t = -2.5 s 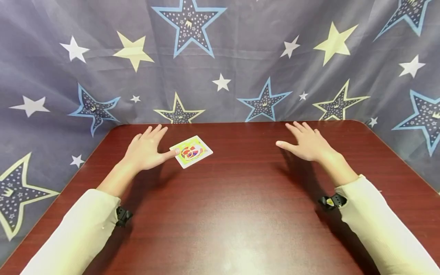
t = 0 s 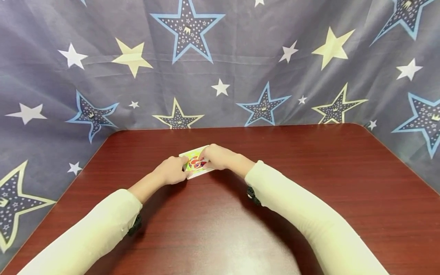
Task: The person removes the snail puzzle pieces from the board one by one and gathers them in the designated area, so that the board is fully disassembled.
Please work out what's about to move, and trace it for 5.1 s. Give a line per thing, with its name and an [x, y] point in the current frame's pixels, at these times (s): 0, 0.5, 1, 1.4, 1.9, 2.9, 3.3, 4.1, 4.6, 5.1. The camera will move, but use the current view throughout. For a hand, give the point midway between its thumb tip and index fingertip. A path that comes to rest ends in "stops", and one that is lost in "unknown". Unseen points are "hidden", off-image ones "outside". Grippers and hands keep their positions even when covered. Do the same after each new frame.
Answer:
white snail puzzle board: [196, 162] [213, 168] [226, 177] [234, 182] [234, 184] stops
left hand: [184, 171] [200, 172] [211, 178] [219, 183] [218, 186] [229, 187] stops
right hand: [198, 164] [214, 170] [227, 181] [237, 186] [238, 189] [238, 176] stops

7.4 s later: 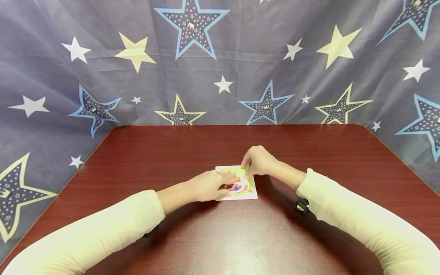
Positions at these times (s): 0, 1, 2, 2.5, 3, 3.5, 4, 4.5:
yellow-green corner puzzle piece: [245, 172] [244, 171] [244, 172] [244, 171] [243, 170] [243, 171] [248, 171] [269, 166]
right hand: [239, 173] [240, 172] [239, 172] [239, 171] [237, 168] [236, 168] [243, 166] [266, 161]

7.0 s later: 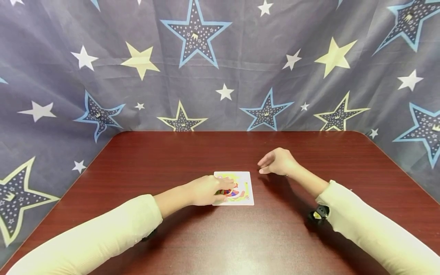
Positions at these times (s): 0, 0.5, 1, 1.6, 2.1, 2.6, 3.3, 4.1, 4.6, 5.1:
yellow-green edge puzzle piece: [232, 176] [232, 176] [233, 177] [232, 176] [231, 176] [233, 173] [256, 169] [271, 172] stops
right hand: [255, 168] [234, 179] [232, 179] [231, 178] [228, 175] [231, 171] [251, 168] [267, 169] stops

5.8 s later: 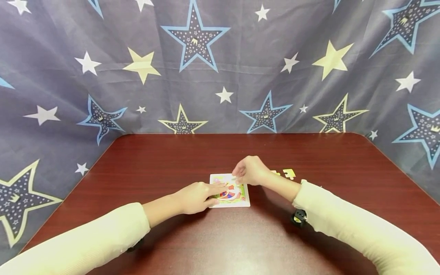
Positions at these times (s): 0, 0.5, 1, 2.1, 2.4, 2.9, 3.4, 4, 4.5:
yellow-green corner puzzle piece: [217, 179] [217, 179] [217, 179] [216, 182] [217, 180] [232, 176] [244, 174] [250, 173] [252, 174]
left hand: [220, 194] [215, 195] [212, 198] stops
right hand: [231, 179] [223, 187] [221, 184] [207, 178] [210, 176] [224, 173] [238, 171] [246, 170] [249, 171]

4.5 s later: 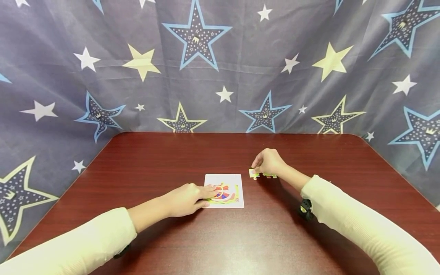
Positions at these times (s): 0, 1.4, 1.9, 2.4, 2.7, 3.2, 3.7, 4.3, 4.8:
left hand: [211, 197] [211, 197] [220, 202] [224, 207] stops
right hand: [248, 170] [229, 190] [230, 190] [230, 189] [230, 190] [230, 188] [229, 184] [231, 187] [234, 182]

